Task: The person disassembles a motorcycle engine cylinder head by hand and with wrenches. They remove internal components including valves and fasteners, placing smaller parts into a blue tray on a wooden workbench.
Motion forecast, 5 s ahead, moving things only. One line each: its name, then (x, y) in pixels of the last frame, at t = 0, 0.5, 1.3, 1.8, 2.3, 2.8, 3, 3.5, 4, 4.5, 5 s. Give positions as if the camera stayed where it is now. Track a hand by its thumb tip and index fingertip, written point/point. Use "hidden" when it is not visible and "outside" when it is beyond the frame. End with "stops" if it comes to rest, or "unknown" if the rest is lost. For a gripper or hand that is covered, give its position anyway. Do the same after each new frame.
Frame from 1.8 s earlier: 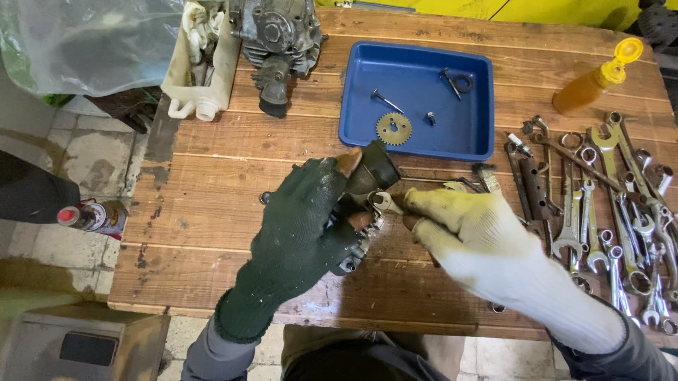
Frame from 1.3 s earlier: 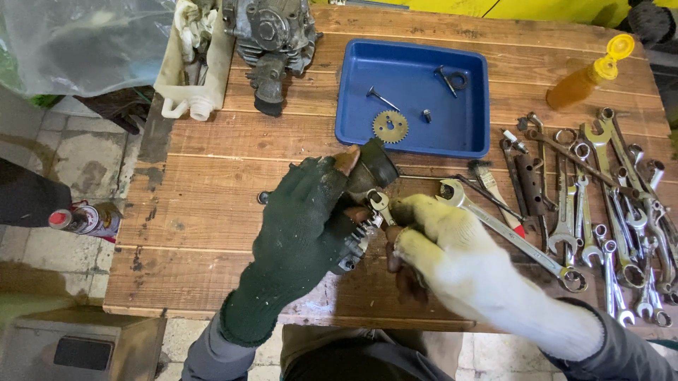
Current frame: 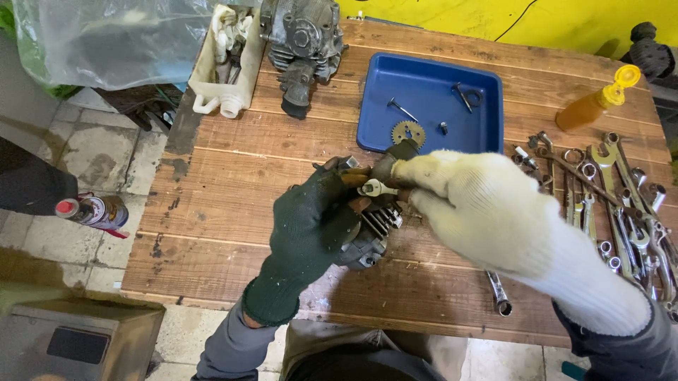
grey metal engine cylinder head: (355, 215) (357, 214) (357, 215) (356, 212) (361, 213) (367, 213) (369, 211) (368, 210) (363, 211) (355, 214) (351, 212)
small silver combination wrench: (400, 193) (395, 204) (403, 201) (398, 195) (420, 185) (439, 204) (437, 206) (421, 233) (412, 236) (393, 219) (386, 230)
right hand: (418, 192)/(389, 169) (406, 204)/(385, 184) (414, 203)/(392, 173) (407, 198)/(388, 173) (441, 197)/(410, 173) (447, 208)/(424, 206) (446, 212)/(420, 212) (416, 221)/(398, 227) (410, 224)/(396, 236) (406, 223)/(387, 200) (392, 224)/(374, 209)

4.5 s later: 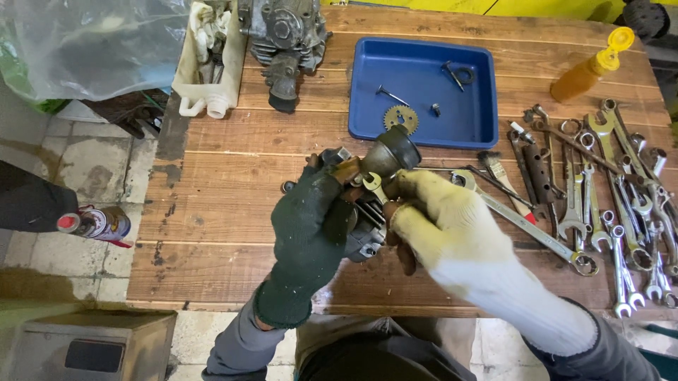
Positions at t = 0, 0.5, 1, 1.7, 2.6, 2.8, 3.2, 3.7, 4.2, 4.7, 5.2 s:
grey metal engine cylinder head: (350, 206) (345, 205) (346, 205) (362, 211) (351, 204) (344, 212) (350, 222) (347, 223) (352, 226) (340, 228) (340, 225)
small silver combination wrench: (387, 210) (383, 222) (372, 224) (434, 240) (451, 237) stops
large silver combination wrench: (525, 224) (525, 224) (525, 224) (525, 224) (525, 224) (525, 224) (525, 224) (525, 224) (525, 224) (525, 224) (510, 214)
left hand: (346, 194)/(349, 167) (344, 194)/(349, 165) (348, 192)/(354, 170) (325, 220)/(308, 183) (316, 198)/(301, 178) (313, 217)/(292, 199) (364, 221)/(330, 199) (346, 236)/(343, 203) (365, 208)/(342, 188) (354, 209)/(348, 179) (354, 214)/(343, 183)
right hand: (401, 212)/(380, 190) (387, 214)/(369, 200) (372, 209)/(350, 200) (444, 246)/(435, 226) (362, 259)/(383, 181) (373, 245)/(381, 179) (371, 257)/(364, 194) (374, 260)/(371, 194) (375, 244)/(377, 205) (367, 251)/(367, 224) (499, 215)/(508, 196)

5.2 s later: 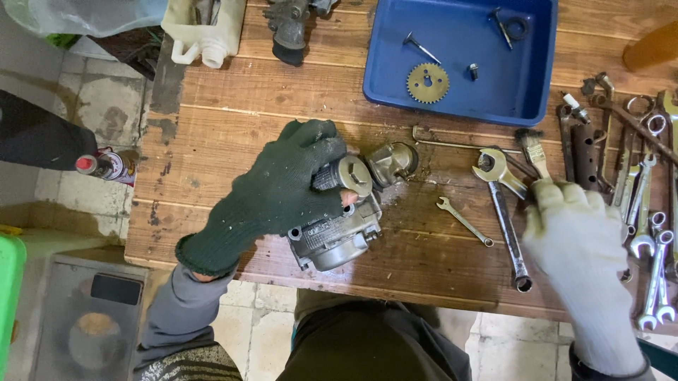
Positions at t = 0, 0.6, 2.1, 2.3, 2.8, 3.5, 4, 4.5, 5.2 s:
grey metal engine cylinder head: (337, 210) (337, 209) (321, 209) (329, 210) (334, 203) (340, 193) (334, 197) (335, 200) (330, 201)
large silver combination wrench: (540, 206) (463, 221) (418, 242) (424, 237) (427, 224) (436, 222) (419, 246) (404, 244) (429, 231)
left hand: (353, 200)/(346, 159) (350, 202)/(345, 157) (346, 193)/(336, 157) (346, 201)/(347, 154) (346, 199)/(351, 152) (350, 198)/(357, 149) (350, 199)/(353, 147) (353, 197)/(352, 150) (332, 195)/(315, 128)
right hand: (526, 206)/(542, 185) (464, 249)/(461, 212) (423, 288)/(427, 241) (429, 258)/(425, 220) (423, 231)/(409, 197) (438, 231)/(409, 197) (418, 262)/(408, 211) (391, 254)/(400, 210) (430, 239)/(422, 209)

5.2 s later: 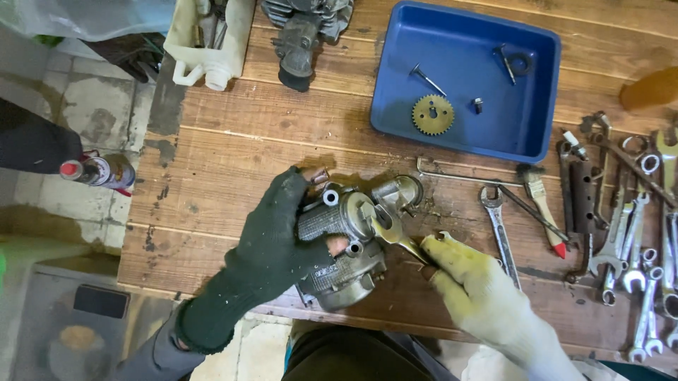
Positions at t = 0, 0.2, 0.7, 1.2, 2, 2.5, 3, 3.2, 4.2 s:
grey metal engine cylinder head: (339, 243) (342, 240) (345, 228) (343, 230) (339, 233) (341, 237) (340, 240) (340, 242) (358, 248)
large silver combination wrench: (432, 265) (436, 258) (449, 236) (448, 224) (445, 263) (438, 268) (435, 274) (429, 269) (437, 256)
left hand: (342, 239)/(324, 166) (343, 245)/(325, 170) (345, 237)/(335, 181) (344, 240)/(335, 180) (347, 239)/(334, 184) (348, 240)/(343, 187) (345, 244)/(336, 187) (344, 242)/(333, 187) (375, 240)/(362, 198)
right hand: (433, 274)/(426, 241) (436, 267)/(421, 233) (454, 250)/(428, 219) (453, 238)/(426, 209) (438, 270)/(427, 242) (434, 280)/(427, 247) (434, 285)/(433, 250) (425, 276)/(424, 242) (437, 263)/(422, 238)

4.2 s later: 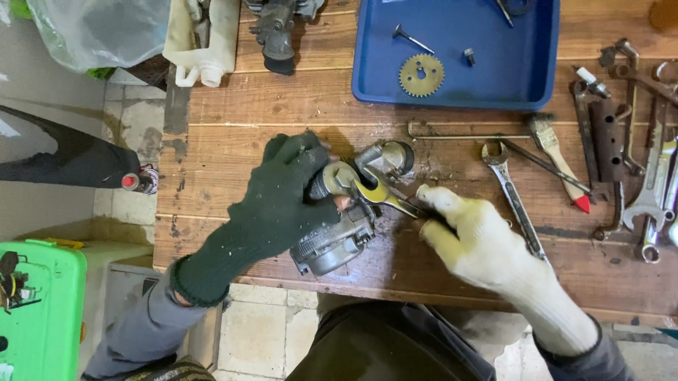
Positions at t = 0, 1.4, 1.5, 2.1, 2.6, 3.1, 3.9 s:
grey metal engine cylinder head: (334, 212) (322, 213) (319, 215) (330, 215) (337, 212) (324, 223) (326, 208)
large silver combination wrench: (426, 217) (402, 249) (402, 255) (301, 278) (275, 282) (433, 253) (418, 239)
left hand: (348, 202)/(336, 164) (343, 201)/(341, 189) (341, 203)/(341, 189) (337, 215)/(346, 192) (335, 207)/(339, 167) (340, 220)/(339, 171) (342, 203)/(343, 161)
right hand: (425, 223)/(411, 201) (415, 297)/(419, 232) (428, 326)/(420, 247) (245, 354)/(250, 310) (196, 351)/(182, 304) (462, 296)/(455, 253) (454, 290)/(449, 250)

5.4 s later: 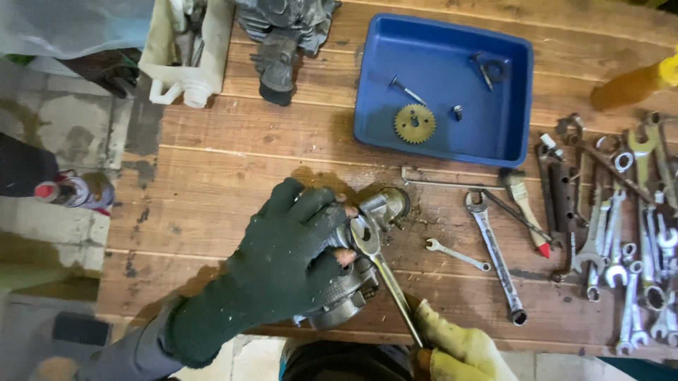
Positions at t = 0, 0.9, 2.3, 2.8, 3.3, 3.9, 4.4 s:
grey metal engine cylinder head: (339, 265) (314, 271) (298, 254) (291, 258) (286, 239) (293, 244) (307, 263)
large silver combination wrench: (397, 293) (415, 271) (379, 305) (368, 303) (374, 306) (459, 282) (405, 242)
left hand: (350, 252)/(351, 215) (314, 220)/(326, 203) (330, 227)/(315, 198) (320, 227)/(290, 235) (312, 218)/(293, 231) (321, 219)/(300, 226) (286, 224)/(293, 199)
right hand: (423, 323)/(406, 341) (393, 318)/(408, 293) (450, 309)/(413, 275) (412, 311)/(432, 301) (388, 363)/(411, 308) (490, 309)/(479, 280) (422, 275)/(416, 245)

